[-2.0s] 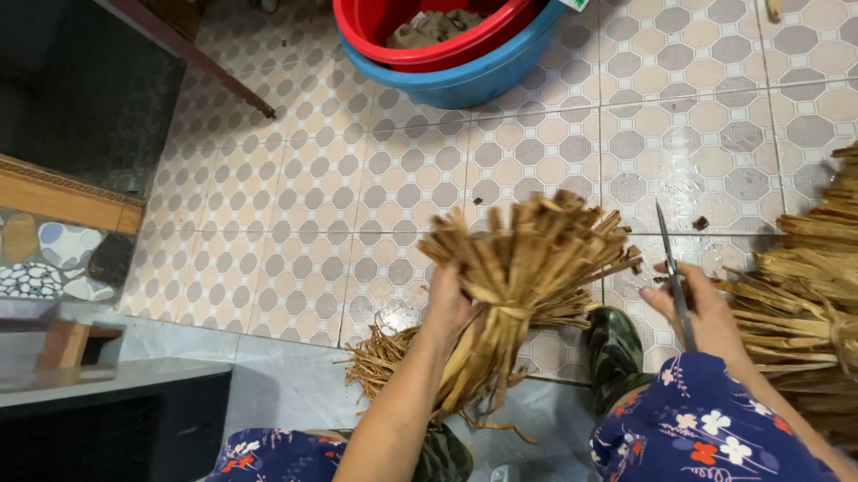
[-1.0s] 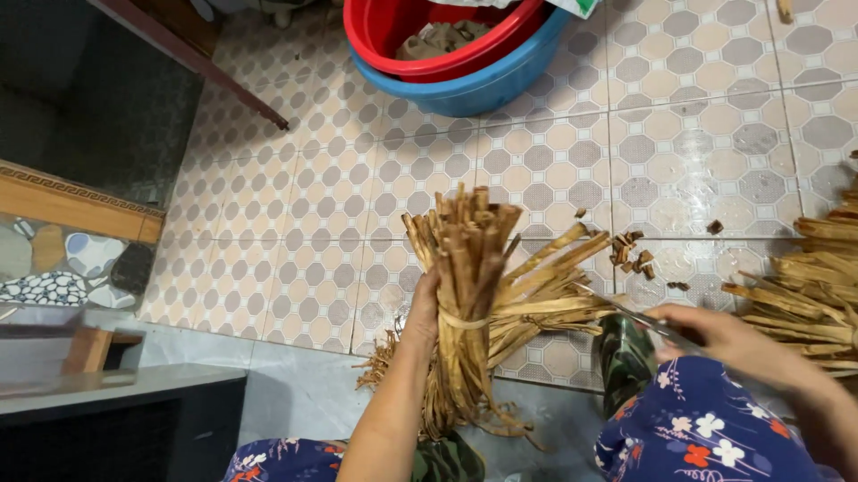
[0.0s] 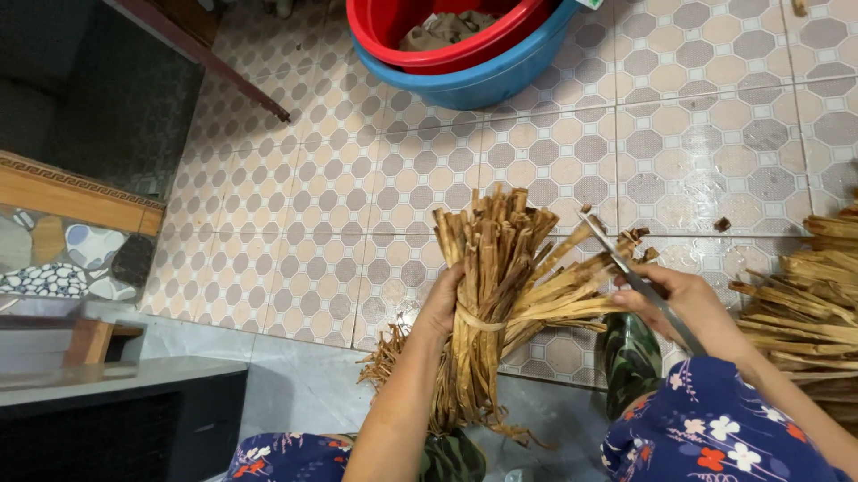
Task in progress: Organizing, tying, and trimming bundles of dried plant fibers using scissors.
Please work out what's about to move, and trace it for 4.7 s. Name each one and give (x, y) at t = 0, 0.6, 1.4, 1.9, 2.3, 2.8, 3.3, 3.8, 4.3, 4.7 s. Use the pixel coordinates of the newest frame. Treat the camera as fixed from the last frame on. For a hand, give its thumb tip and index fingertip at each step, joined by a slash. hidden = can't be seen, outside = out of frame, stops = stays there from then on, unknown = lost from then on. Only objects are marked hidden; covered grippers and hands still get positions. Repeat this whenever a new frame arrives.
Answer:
large tied bundle of dried fibers: (481, 315) (496, 301) (361, 188) (311, 182) (334, 79) (476, 237) (476, 237) (476, 237) (476, 237) (493, 238)
large metal scissors: (638, 283) (625, 276) (762, 304) (746, 312) (729, 319) (704, 331) (756, 305) (648, 275) (586, 288) (602, 306)
left hand: (467, 260)/(484, 260) (482, 259)/(490, 264) (305, 155)/(319, 141) (229, 169)/(229, 157) (176, 113)/(218, 89) (450, 291)/(455, 294) (362, 427)/(363, 429) (391, 426)/(387, 442) (460, 279)/(460, 264) (494, 243)/(475, 216)
right hand: (613, 295)/(620, 285) (602, 315)/(620, 267) (742, 330)/(737, 306) unknown

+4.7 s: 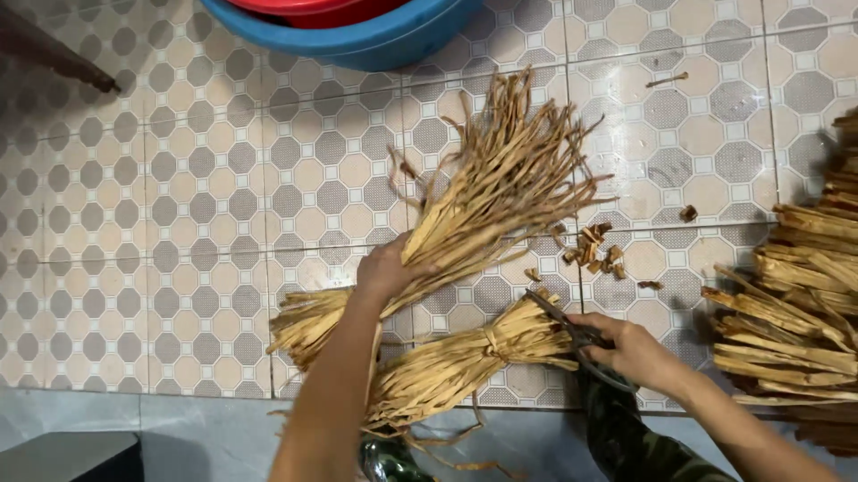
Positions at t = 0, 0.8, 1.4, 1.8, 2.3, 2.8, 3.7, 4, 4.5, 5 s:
large tied bundle of dried fibers: (432, 248) (391, 260) stops
large metal scissors: (572, 331) (606, 315) (588, 337) (552, 329) (576, 335) (583, 347) (598, 331) (583, 326) (562, 316) (539, 336)
left hand: (440, 273)/(408, 233) (455, 261)/(443, 250) (488, 289)/(496, 285) (495, 306)/(495, 295) (509, 320)/(509, 304) (512, 348)/(526, 323) (489, 311)/(497, 291) (498, 323)/(506, 304) (501, 387)/(516, 325) (463, 264)/(450, 253)
right hand: (587, 353)/(570, 316) (605, 332)/(605, 304) (588, 368)/(583, 325) (542, 350)/(541, 316) (569, 348)/(565, 317) (582, 365)/(573, 344) (587, 347)/(583, 316) (569, 342)/(568, 320) (561, 338)/(561, 301) (551, 360)/(542, 322)

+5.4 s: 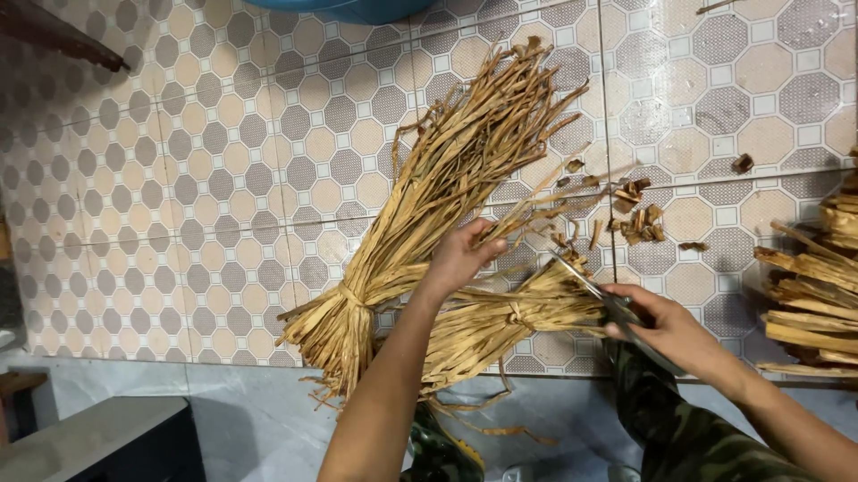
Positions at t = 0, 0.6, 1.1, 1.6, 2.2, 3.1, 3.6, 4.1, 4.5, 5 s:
large metal scissors: (610, 303) (623, 273) (638, 256) (585, 299) (584, 299) (577, 313) (559, 300) (553, 296) (638, 241) (580, 290)
left hand: (506, 245)/(504, 233) (514, 265)/(511, 256) (507, 259)/(509, 253) (489, 242)/(498, 244) (491, 242)/(494, 246) (493, 240)/(495, 242) (502, 244)/(494, 253) (496, 246)/(480, 232) (486, 242)/(497, 253) (481, 242)/(497, 253)
right hand: (607, 329)/(603, 289) (616, 289)/(613, 260) (629, 279)/(622, 257) (567, 316)/(569, 289) (571, 313)/(570, 289) (586, 311)/(568, 325) (563, 292)/(548, 316) (558, 295)/(546, 310) (620, 262)/(612, 250) (574, 312)/(571, 300)

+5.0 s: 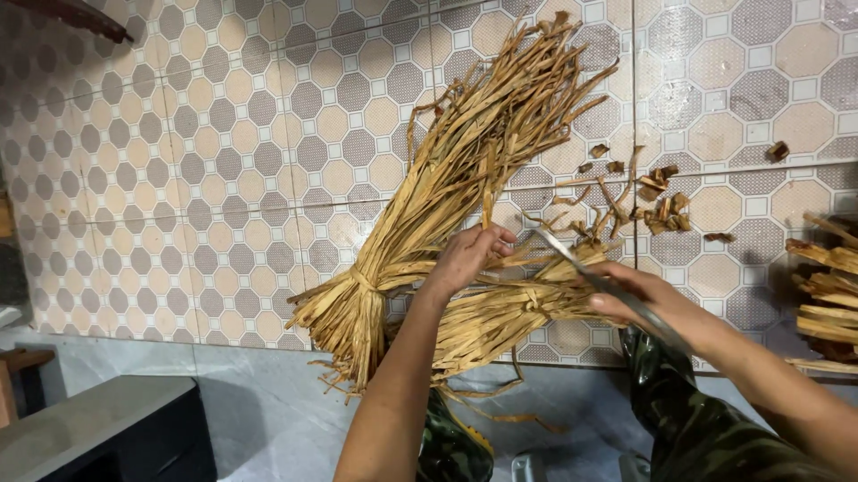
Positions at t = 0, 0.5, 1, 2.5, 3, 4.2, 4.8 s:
large metal scissors: (597, 278) (585, 290) (575, 257) (611, 285) (560, 272) (593, 238) (695, 229)
left hand: (495, 228)/(510, 240) (499, 229)/(513, 244) (528, 281)/(512, 279) (482, 237)/(480, 221) (487, 255)/(494, 225) (495, 294)/(505, 283) (504, 292)/(503, 276)
right hand: (590, 301)/(586, 289) (575, 311)/(578, 300) (575, 285)/(579, 237) (614, 320)/(613, 286) (551, 304)/(556, 260) (584, 253)/(589, 235) (684, 240)/(676, 232)

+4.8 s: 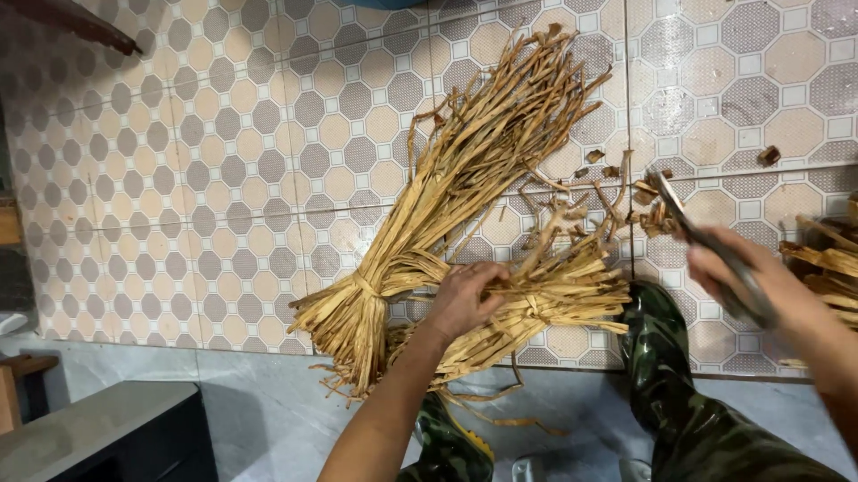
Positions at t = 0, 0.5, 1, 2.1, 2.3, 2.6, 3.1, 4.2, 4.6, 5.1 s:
large metal scissors: (697, 237) (625, 297) (593, 249) (566, 302) (585, 305) (630, 313) (664, 297) (640, 297) (615, 283) (645, 265)
left hand: (507, 299)/(507, 282) (504, 299)/(503, 280) (525, 339)/(510, 294) (490, 235)/(481, 224) (498, 260)/(501, 231) (510, 264)/(513, 245) (503, 233)/(517, 223) (521, 227)/(526, 207) (528, 232)/(527, 212) (540, 250)/(551, 241)
right hand: (686, 247)/(678, 240) (620, 321)/(612, 295) (580, 258)/(586, 232) (575, 331)/(561, 281) (593, 333)/(580, 288) (648, 333)/(608, 296) (663, 325)/(649, 285) (629, 333)/(620, 278) (600, 310)/(602, 268) (627, 290)/(625, 240)

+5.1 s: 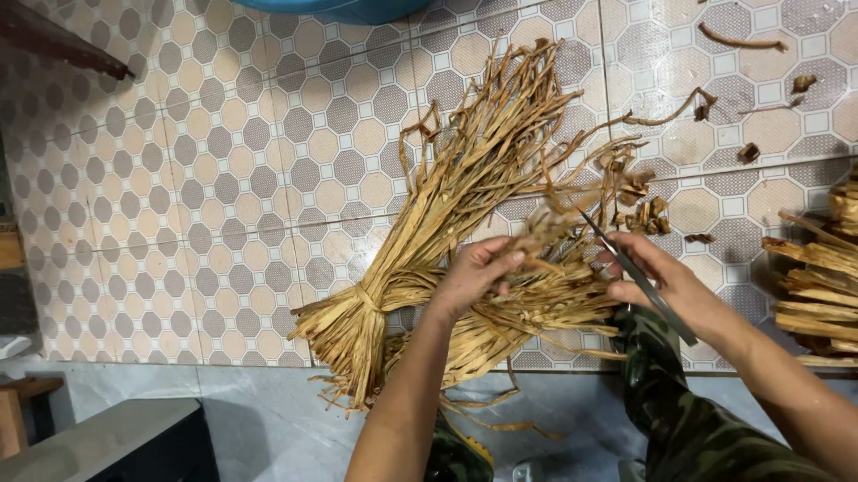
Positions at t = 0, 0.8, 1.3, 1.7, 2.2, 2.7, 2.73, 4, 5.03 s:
large metal scissors: (626, 264) (590, 274) (609, 264) (585, 252) (561, 291) (574, 286) (577, 290) (619, 288) (663, 304)
left hand: (523, 254)/(534, 244) (504, 260)/(516, 254) (547, 315)/(535, 270) (452, 211)/(438, 177) (496, 239)/(475, 212) (520, 269)/(501, 234) (522, 271)/(504, 236) (520, 261)/(523, 276) (508, 253)/(525, 244)
right hand: (608, 290)/(607, 240) (593, 291)/(579, 285) (598, 282)/(596, 229) (577, 252)/(572, 229) (571, 307)/(561, 275) (575, 296)/(561, 282) (576, 294)/(562, 280) (616, 320)/(611, 276) (650, 310)/(643, 285)

